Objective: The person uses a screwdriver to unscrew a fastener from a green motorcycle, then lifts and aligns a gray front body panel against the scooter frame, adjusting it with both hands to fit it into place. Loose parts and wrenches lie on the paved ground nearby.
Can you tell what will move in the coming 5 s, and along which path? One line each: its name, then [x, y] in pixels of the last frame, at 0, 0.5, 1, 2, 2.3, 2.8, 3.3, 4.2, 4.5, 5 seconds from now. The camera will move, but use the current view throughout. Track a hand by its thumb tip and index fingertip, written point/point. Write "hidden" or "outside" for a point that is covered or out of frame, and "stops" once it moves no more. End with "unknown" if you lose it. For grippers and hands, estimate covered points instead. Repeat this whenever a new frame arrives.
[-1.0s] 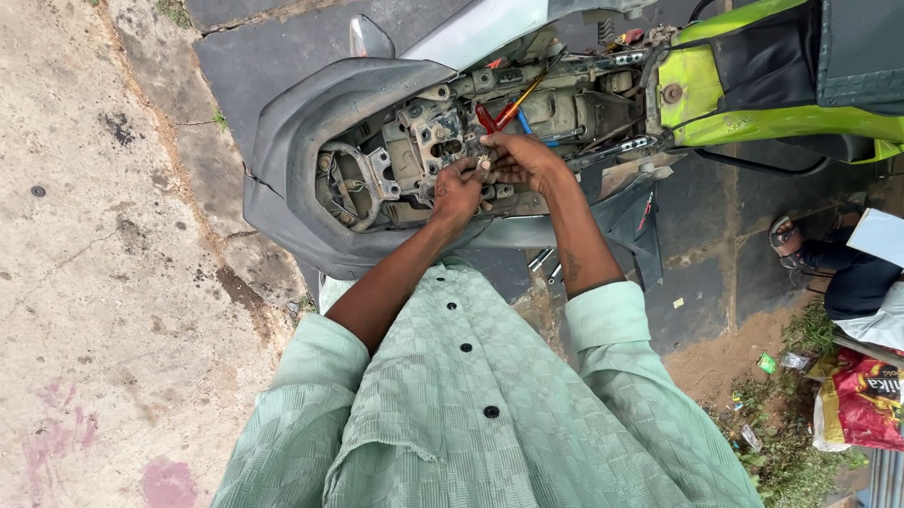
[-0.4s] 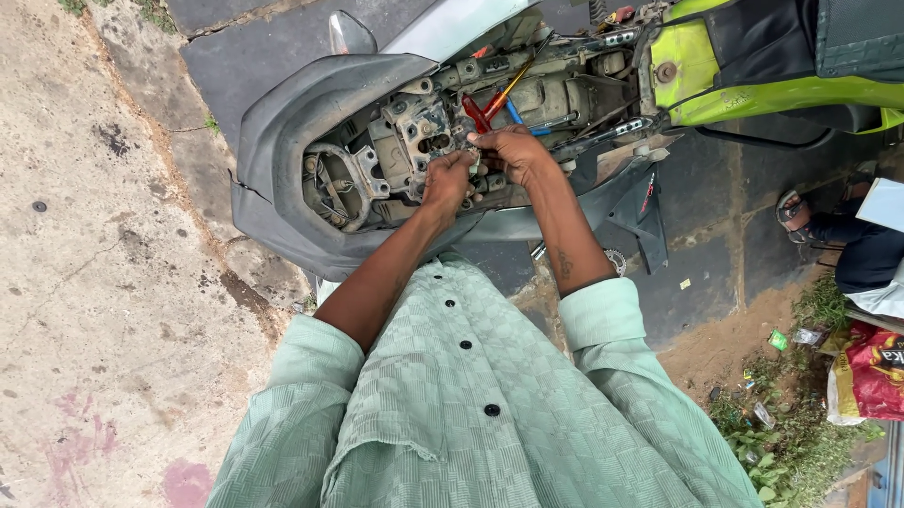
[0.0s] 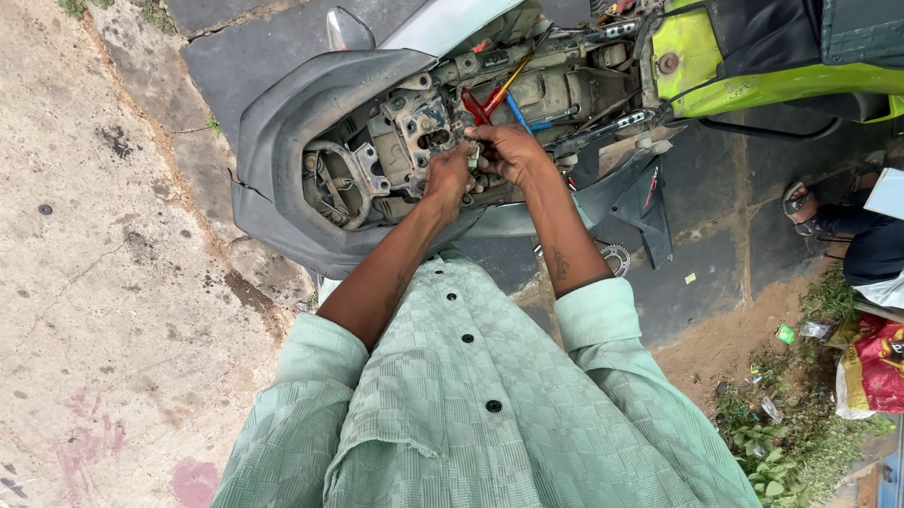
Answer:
gray motorcycle tail body panel: [288, 171] [288, 171] [288, 171] [288, 171] [288, 171] [279, 173] [279, 186] [242, 181] [254, 194] [254, 201]
small white wire connector: [472, 152] [470, 149] [473, 150] [486, 157] [479, 158] [469, 133] [469, 133] hidden hidden hidden
left hand: [467, 143]/[482, 154] [466, 139]/[478, 155] [470, 141]/[478, 159] [478, 169]/[478, 152] [462, 170]/[464, 149] [304, 112]/[281, 67] [283, 105]/[278, 73] [238, 96]/[244, 68] [235, 106]/[241, 78] [221, 114]/[228, 79]
right hand: [469, 129]/[477, 134] [468, 129]/[473, 132] [469, 127]/[475, 132] [483, 125]/[493, 126] [481, 125]/[490, 126] [468, 208]/[502, 219] [423, 209]/[421, 207] [381, 230]/[399, 236] [368, 165]/[386, 181] [398, 183]/[381, 186]

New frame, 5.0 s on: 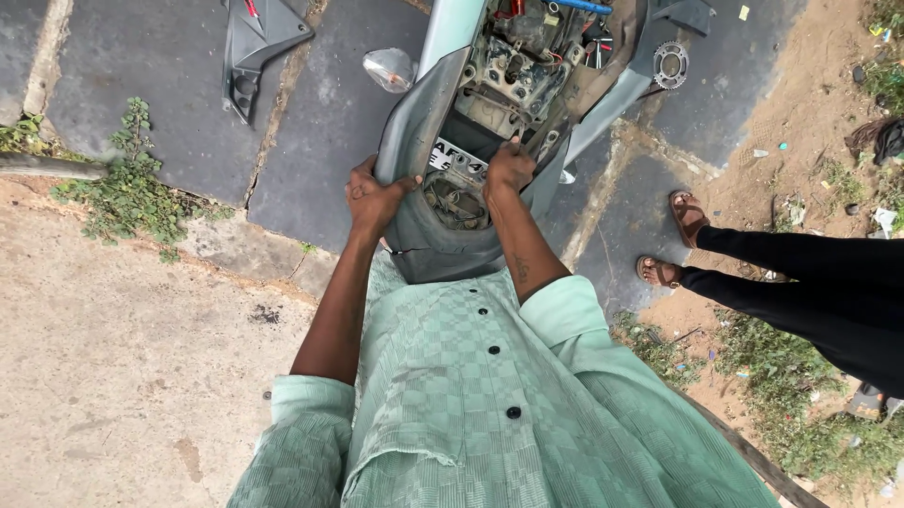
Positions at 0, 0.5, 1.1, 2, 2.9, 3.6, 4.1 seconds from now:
gray motorcycle tail body panel: [446, 237] [436, 254] [446, 270] [472, 297] [415, 313] [533, 300] [617, 305]
left hand: [414, 183]/[390, 163] [404, 201]/[385, 180] [416, 232]/[397, 208] [444, 267]/[424, 246] [401, 293]/[376, 260] [550, 294]/[529, 264] [627, 268]/[609, 243]
right hand: [516, 139]/[504, 153] [506, 149]/[503, 154] [525, 162]/[514, 161] [545, 219]/[550, 210] [524, 259]/[514, 234] [607, 258]/[617, 238] [728, 275]/[742, 263]

